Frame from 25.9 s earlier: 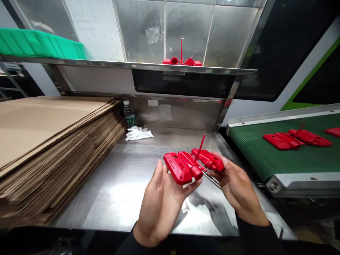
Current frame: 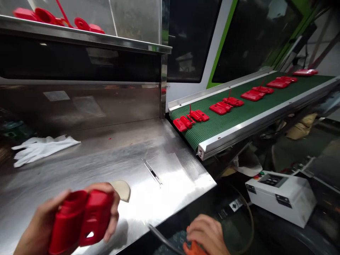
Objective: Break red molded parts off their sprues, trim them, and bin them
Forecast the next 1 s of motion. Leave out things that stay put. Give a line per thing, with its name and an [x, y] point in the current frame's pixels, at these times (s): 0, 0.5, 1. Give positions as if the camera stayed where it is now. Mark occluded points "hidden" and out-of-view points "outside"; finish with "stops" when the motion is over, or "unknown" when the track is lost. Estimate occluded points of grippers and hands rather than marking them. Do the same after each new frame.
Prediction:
red molded plastic part: hidden [116, 229] [98, 243]

